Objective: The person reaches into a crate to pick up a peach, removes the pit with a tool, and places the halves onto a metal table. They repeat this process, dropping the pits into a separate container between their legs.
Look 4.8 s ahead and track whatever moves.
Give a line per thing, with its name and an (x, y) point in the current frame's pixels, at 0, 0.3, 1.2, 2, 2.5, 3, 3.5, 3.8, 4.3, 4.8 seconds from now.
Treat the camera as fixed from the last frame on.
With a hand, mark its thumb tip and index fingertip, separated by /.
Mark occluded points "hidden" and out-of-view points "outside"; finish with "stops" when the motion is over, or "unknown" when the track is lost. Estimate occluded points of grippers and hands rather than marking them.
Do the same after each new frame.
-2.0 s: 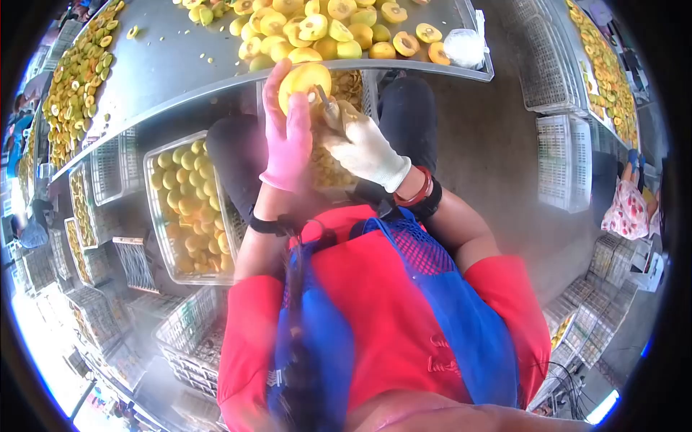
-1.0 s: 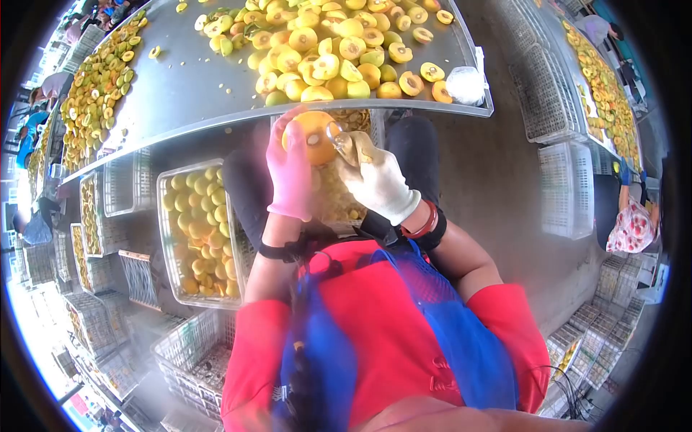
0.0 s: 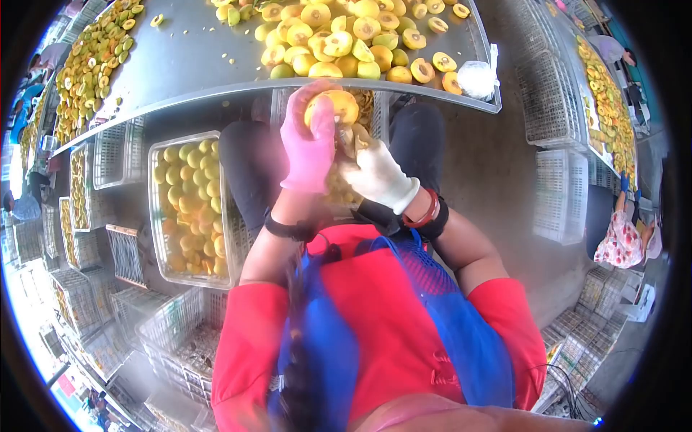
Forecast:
metal pitting tool: (346, 138) (343, 142) (335, 153) (331, 162) (325, 144) (342, 151) (318, 118) (331, 125) (336, 142) (331, 154)
yellow peach half: (332, 111) (333, 117) (201, 135) hidden hidden hidden hidden hidden hidden hidden
yellow peach half: hidden (273, 57) (273, 57) (273, 57) (273, 57) (274, 57) (286, 88) (316, 101) (328, 115) (331, 125)
left hand: (323, 100)/(323, 86) (329, 107)/(332, 90) (164, 144)/(198, 121) (168, 187)/(154, 195) (179, 100)/(167, 93) (284, 58)/(267, 57) (289, 75)/(296, 65) (293, 81)/(319, 79) (308, 105)/(326, 92) (301, 106)/(333, 102)
right hand: (342, 157)/(335, 132) (335, 166)/(334, 162) (331, 171)/(332, 167) (322, 175)/(324, 166) (321, 156)/(328, 145) (339, 168)/(344, 159) (315, 143)/(323, 128) (325, 150)/(330, 131) (329, 172)/(321, 159) (327, 181)/(328, 180)

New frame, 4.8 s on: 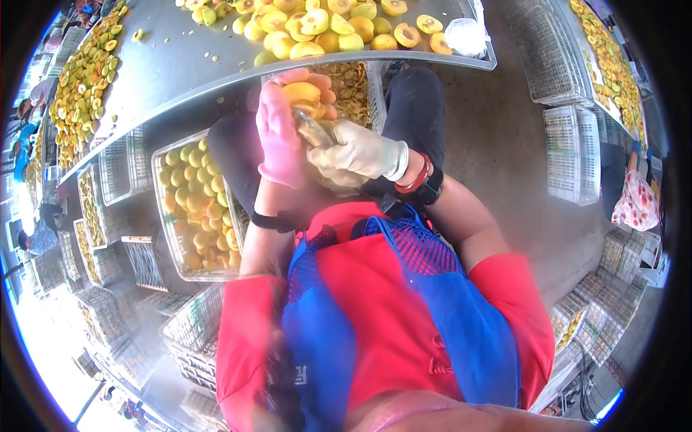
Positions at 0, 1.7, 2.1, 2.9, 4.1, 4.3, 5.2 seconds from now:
metal pitting tool: (311, 130) (354, 124) (352, 136) (342, 124) (350, 74) (343, 84) (328, 120)
yellow peach half: hidden hidden hidden (275, 39) (317, 86) (302, 86) (310, 96)
left hand: (268, 87)/(304, 77) (180, 201)/(174, 200) (204, 215)/(193, 225) (286, 53)/(278, 36) (310, 84)/(312, 62) (283, 76)/(304, 65) (302, 87)/(314, 75)
right hand: (310, 157)/(313, 157) (350, 134)/(352, 124) (350, 146)/(346, 134) (346, 138)/(351, 129) (330, 88)/(332, 68) (333, 108)/(341, 84) (320, 142)/(327, 145)

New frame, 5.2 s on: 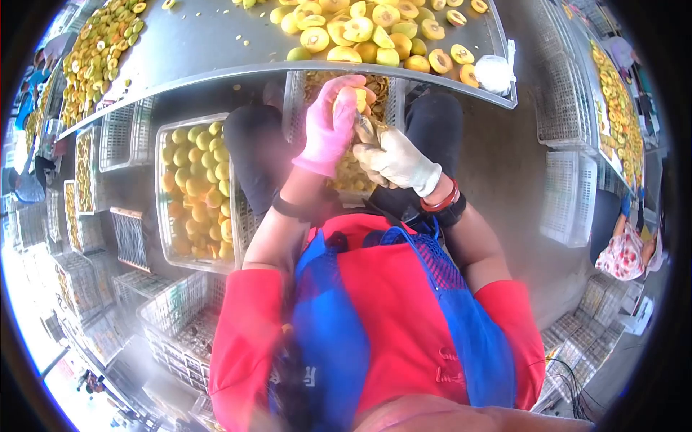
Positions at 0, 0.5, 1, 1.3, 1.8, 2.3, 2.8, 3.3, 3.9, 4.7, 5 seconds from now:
metal pitting tool: (365, 130) (357, 136) (355, 142) (352, 146) (347, 138) (357, 131) (358, 125) (357, 108) (361, 117) (360, 136) (360, 139)
yellow peach half: (355, 103) (351, 108) (176, 155) hidden hidden hidden hidden hidden hidden hidden hidden
yellow peach half: (315, 40) (315, 40) (315, 40) (315, 40) (315, 40) (315, 39) (313, 38) (324, 84) (343, 91) (350, 105) (360, 103)
left hand: (351, 92)/(361, 83) (331, 89)/(364, 90) (161, 156)/(170, 145) (179, 194)/(168, 205) (178, 182)/(171, 186) (311, 39)/(297, 37) (319, 36)/(309, 27) (332, 77)/(325, 62) (334, 83)/(341, 71) (346, 102)/(355, 78) (334, 86)/(362, 79)
right hand: (354, 150)/(360, 154) (349, 156)/(352, 153) (353, 158)/(355, 153) (351, 162)/(352, 157) (345, 151)/(351, 142) (357, 142)/(364, 136) (359, 140)/(362, 131) (350, 127)/(358, 110) (352, 143)/(354, 123) (354, 164)/(351, 161) (356, 167)/(350, 159)

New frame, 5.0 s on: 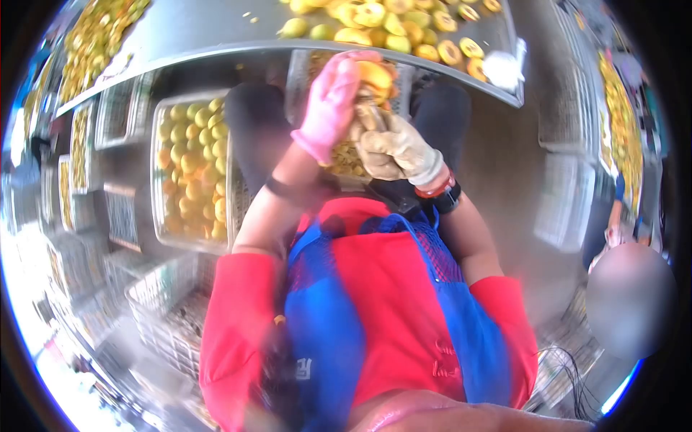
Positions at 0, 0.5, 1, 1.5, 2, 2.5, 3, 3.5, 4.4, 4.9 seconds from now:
metal pitting tool: (370, 116) (364, 120) (361, 130) (364, 118) (377, 112) (364, 99) (395, 64) (361, 100) (354, 97) (356, 113)
yellow peach half: (371, 81) (178, 145) hidden hidden hidden hidden hidden hidden hidden hidden
yellow-green peach half: (294, 28) (294, 28) (294, 28) (294, 28) (299, 24) (302, 21) (346, 70) (334, 76) (343, 77) (347, 84)
left hand: (349, 59)/(375, 56) (167, 149)/(167, 143) (179, 184)/(166, 188) (166, 135)/(157, 137) (311, 29)/(297, 18) (287, 12)/outside (345, 73)/(339, 52) (332, 60)/(336, 50) (342, 74)/(341, 52) (335, 78)/(353, 61)
right hand: (363, 143)/(358, 135) (359, 142)/(358, 135) (355, 148)/(354, 139) (357, 133)/(363, 117) (373, 127)/(382, 117) (360, 113)/(358, 112) (371, 80)/(384, 65) (353, 119)/(363, 107) (348, 121)/(345, 91) (348, 137)/(341, 135)

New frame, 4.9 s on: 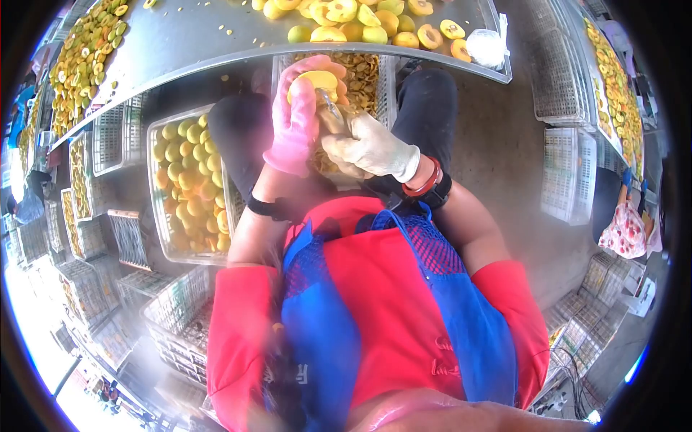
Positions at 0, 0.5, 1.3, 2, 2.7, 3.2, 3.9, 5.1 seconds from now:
metal pitting tool: (331, 116) (333, 137) (348, 134) (335, 119) (352, 117) (334, 84) (350, 103) (339, 109)
yellow-green peach half: (317, 89) (295, 82) hidden hidden hidden hidden hidden hidden
yellow peach half: hidden hidden hidden hidden (285, 13) (290, 45) (320, 76) (321, 84)
left hand: (301, 85)/(321, 63) (263, 67)/(299, 57) (169, 192)/(159, 204) (155, 147)/(144, 149) (291, 14)/(275, 4) (283, 41)/(287, 32) (330, 72)/(316, 48) (319, 74)/(318, 61)
right hand: (326, 141)/(320, 140) (333, 161)/(325, 148) (347, 145)/(349, 134) (332, 134)/(338, 120) (351, 128)/(356, 115) (327, 105)/(326, 99) (342, 129)/(341, 122) (336, 138)/(334, 136)

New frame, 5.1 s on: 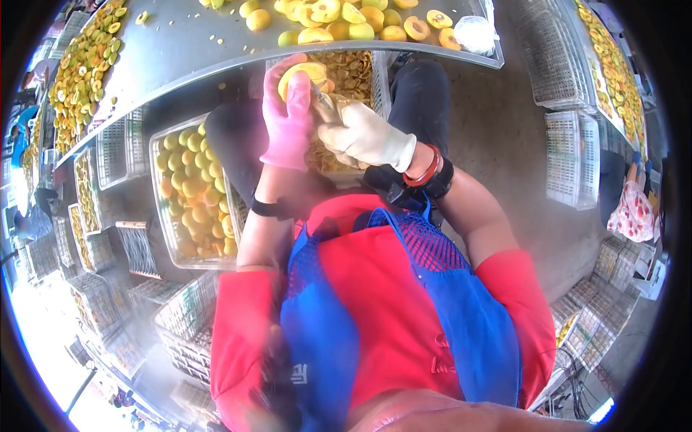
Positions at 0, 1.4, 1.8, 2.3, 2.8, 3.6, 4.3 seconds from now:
metal pitting tool: (323, 106) (320, 126) (325, 106) (332, 124) (331, 132) (350, 116) (320, 79)
yellow peach half: (304, 83) (311, 90) (206, 107) hidden hidden hidden hidden
yellow peach half: (258, 19) (258, 19) (258, 19) (258, 19) (258, 19) (264, 30) (275, 50)
left hand: (299, 74)/(300, 61) (300, 83)/(321, 70) (174, 109)/(197, 94) (175, 212)/(176, 221) (181, 208)/(172, 222) (275, 20)/(261, 6) (245, 36)/(268, 26)
right hand: (323, 134)/(321, 133) (320, 146)/(317, 143) (320, 128)/(317, 123) (325, 133)/(327, 131) (324, 141)/(328, 137) (347, 129)/(349, 126) (314, 102)/(321, 88)

